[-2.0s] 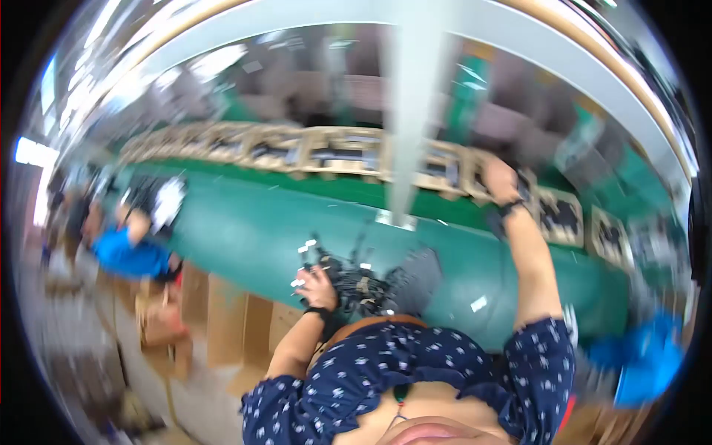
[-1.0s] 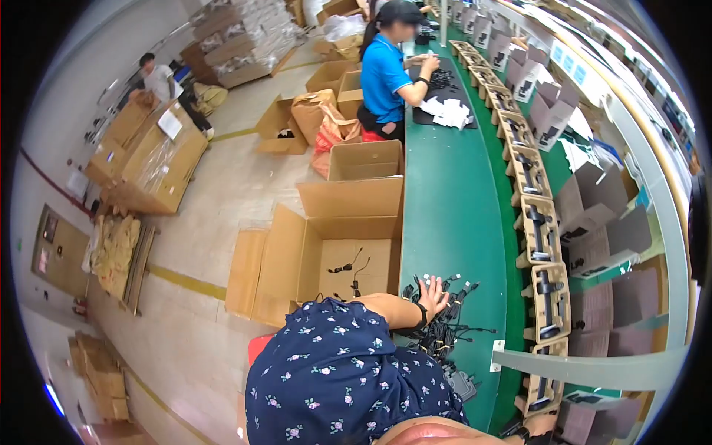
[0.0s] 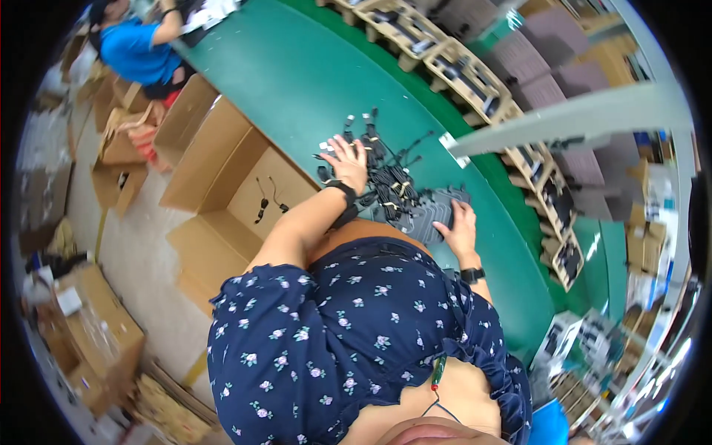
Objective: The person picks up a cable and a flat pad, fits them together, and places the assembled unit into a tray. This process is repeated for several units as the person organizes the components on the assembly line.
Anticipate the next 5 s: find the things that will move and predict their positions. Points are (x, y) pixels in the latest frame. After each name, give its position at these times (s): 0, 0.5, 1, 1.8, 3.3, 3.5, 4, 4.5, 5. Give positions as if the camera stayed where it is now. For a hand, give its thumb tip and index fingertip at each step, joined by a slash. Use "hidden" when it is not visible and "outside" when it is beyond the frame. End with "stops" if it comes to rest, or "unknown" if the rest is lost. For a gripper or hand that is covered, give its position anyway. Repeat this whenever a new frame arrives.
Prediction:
dark gray flat pad: (451, 202) (451, 204) (447, 199) (454, 215) (556, 207) stops
coiled black USB cable: hidden hidden hidden hidden hidden (405, 179) (429, 190) (469, 220) (493, 219)
left hand: (356, 164)/(356, 140) (340, 206)/(353, 166) (365, 157)/(375, 129) (382, 178)/(398, 156) (369, 178)/(378, 170) (389, 162)/(406, 162) (405, 176)/(416, 168) (430, 218)/(449, 195) (444, 195)/(449, 195)
right hand: (441, 223)/(459, 200) (440, 224)/(463, 218) (458, 214)/(464, 215) (470, 220)/(470, 222) (471, 202)/(477, 200) (443, 221)/(446, 217) (453, 244)/(452, 237) (451, 220)/(456, 205) (485, 218)/(479, 206)

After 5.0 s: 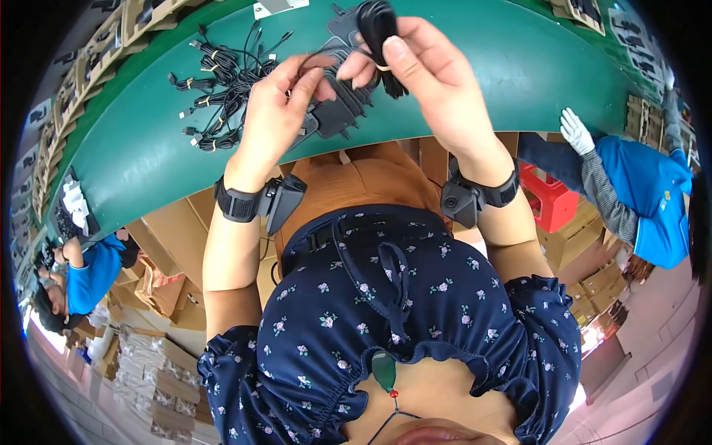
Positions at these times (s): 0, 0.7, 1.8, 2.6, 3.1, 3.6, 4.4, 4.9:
dark gray flat pad: (377, 56) (377, 56) (377, 56) (377, 56) (377, 56) (378, 51) outside outside
coiled black USB cable: (382, 47) (320, 130) outside outside outside outside hidden hidden
left hand: (319, 71)/(330, 58) (340, 97)/(344, 111) (271, 215)/(274, 209) (297, 235)/(296, 229) (288, 216)/(286, 209) (270, 198)/(268, 193) (277, 203)/(276, 198) (277, 216)/(275, 209)
right hand: (388, 46)/(360, 38) (333, 144)/(303, 90) outside outside (400, 3)/outside (397, 70)/(380, 37) unknown

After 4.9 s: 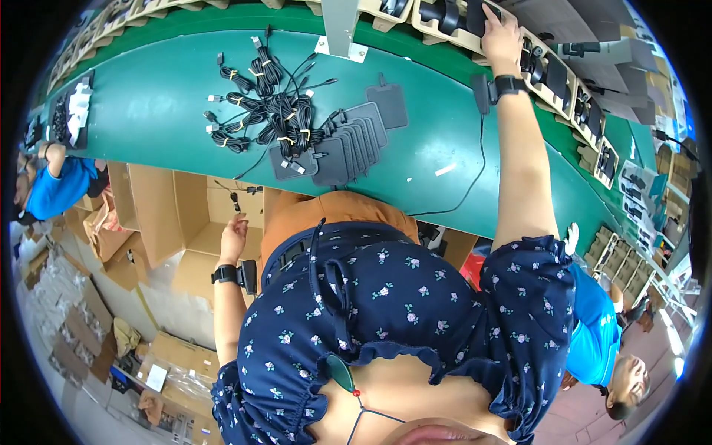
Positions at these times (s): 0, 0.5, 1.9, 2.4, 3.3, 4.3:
dark gray flat pad: (476, 18) (540, 69) stops
coiled black USB cable: (300, 130) (302, 122) (337, 130) (343, 133) (502, 47) hidden
left hand: (245, 222)/(245, 216) (267, 153)/(273, 147) (280, 91)/(254, 54) (331, 108)/(351, 122) (274, 187)/(283, 183) (271, 222)/(278, 215)
right hand: (487, 20)/(488, 6) (307, 119)/(324, 108) (344, 100)/(344, 89) (353, 103)/(359, 87) (502, 39)/(508, 36) (496, 22)/(505, 24)

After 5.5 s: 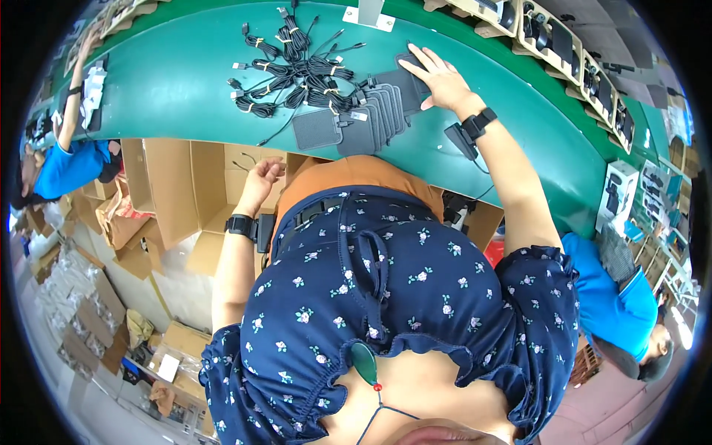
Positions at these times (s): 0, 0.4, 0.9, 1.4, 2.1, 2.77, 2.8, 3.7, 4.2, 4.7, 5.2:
dark gray flat pad: (415, 69) (412, 64) (414, 67) hidden hidden (565, 48) stops
coiled black USB cable: hidden hidden hidden (318, 99) (318, 99) (322, 90) (323, 89) (347, 73) (363, 104) (414, 52) hidden
left hand: (279, 165)/(283, 160) (308, 129)/(313, 121) (298, 136)/(303, 130) (295, 139)/(302, 131) (290, 152)/(295, 147) (279, 132)/(284, 124) (278, 130)/(282, 121) (333, 67)/(354, 60) (362, 94)/(359, 109) (336, 99)/(335, 74) (299, 162)/(310, 161)
right hand: (432, 103)/(404, 60) (433, 87)/(403, 55) (429, 91)/(408, 56) (532, 12)/(540, 3) (510, 14)/(523, 2) (324, 98)/(335, 87) (324, 93)/(335, 83) (355, 88)/(355, 60) (360, 119)/(361, 81) (427, 65)/(423, 43) (530, 3)/(536, 8)

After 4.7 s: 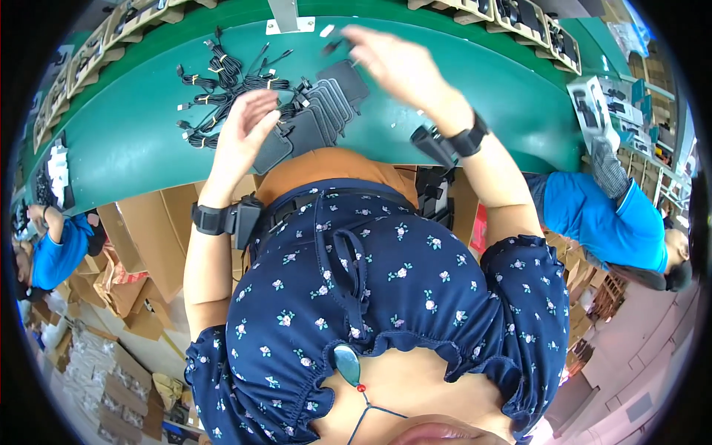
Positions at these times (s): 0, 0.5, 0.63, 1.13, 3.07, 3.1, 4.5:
dark gray flat pad: (344, 80) (344, 80) (344, 80) (344, 80) (344, 80) (344, 80) (337, 38)
left hand: (280, 117)/(273, 93) (264, 190)/(277, 185) (254, 208)/(260, 203) (259, 249)/(258, 245) (244, 203)/(241, 196) (244, 201)/(242, 193) (270, 104)/(268, 79)
right hand: (361, 56)/(353, 36) outside outside outside (273, 104)/(271, 82) (273, 98)/(274, 76) (357, 50)/(365, 46)

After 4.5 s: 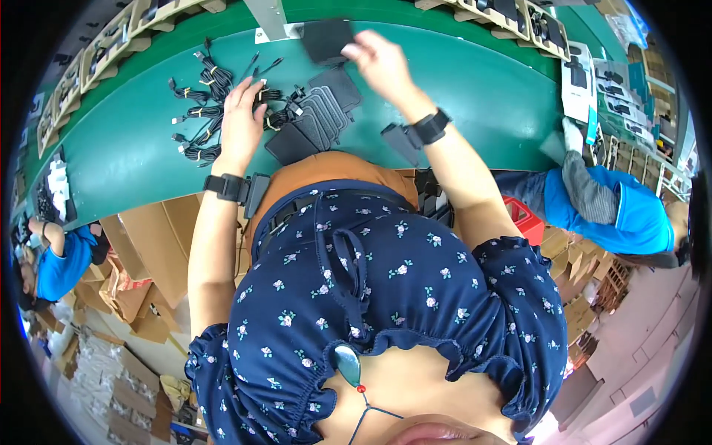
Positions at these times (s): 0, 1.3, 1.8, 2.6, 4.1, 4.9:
dark gray flat pad: (328, 40) hidden hidden hidden outside hidden
coiled black USB cable: (260, 96) (267, 88) (281, 103) (391, 4) hidden hidden
left hand: (265, 107)/(262, 81) (254, 113)/(246, 90) (287, 120)/(304, 124) (266, 132)/(261, 113) (267, 145)/(263, 126) (271, 130)/(267, 116)
right hand: (349, 49)/(357, 44) (287, 101)/(280, 79) (288, 112)/(276, 79) (399, 12)/outside outside (367, 81)/(380, 79)

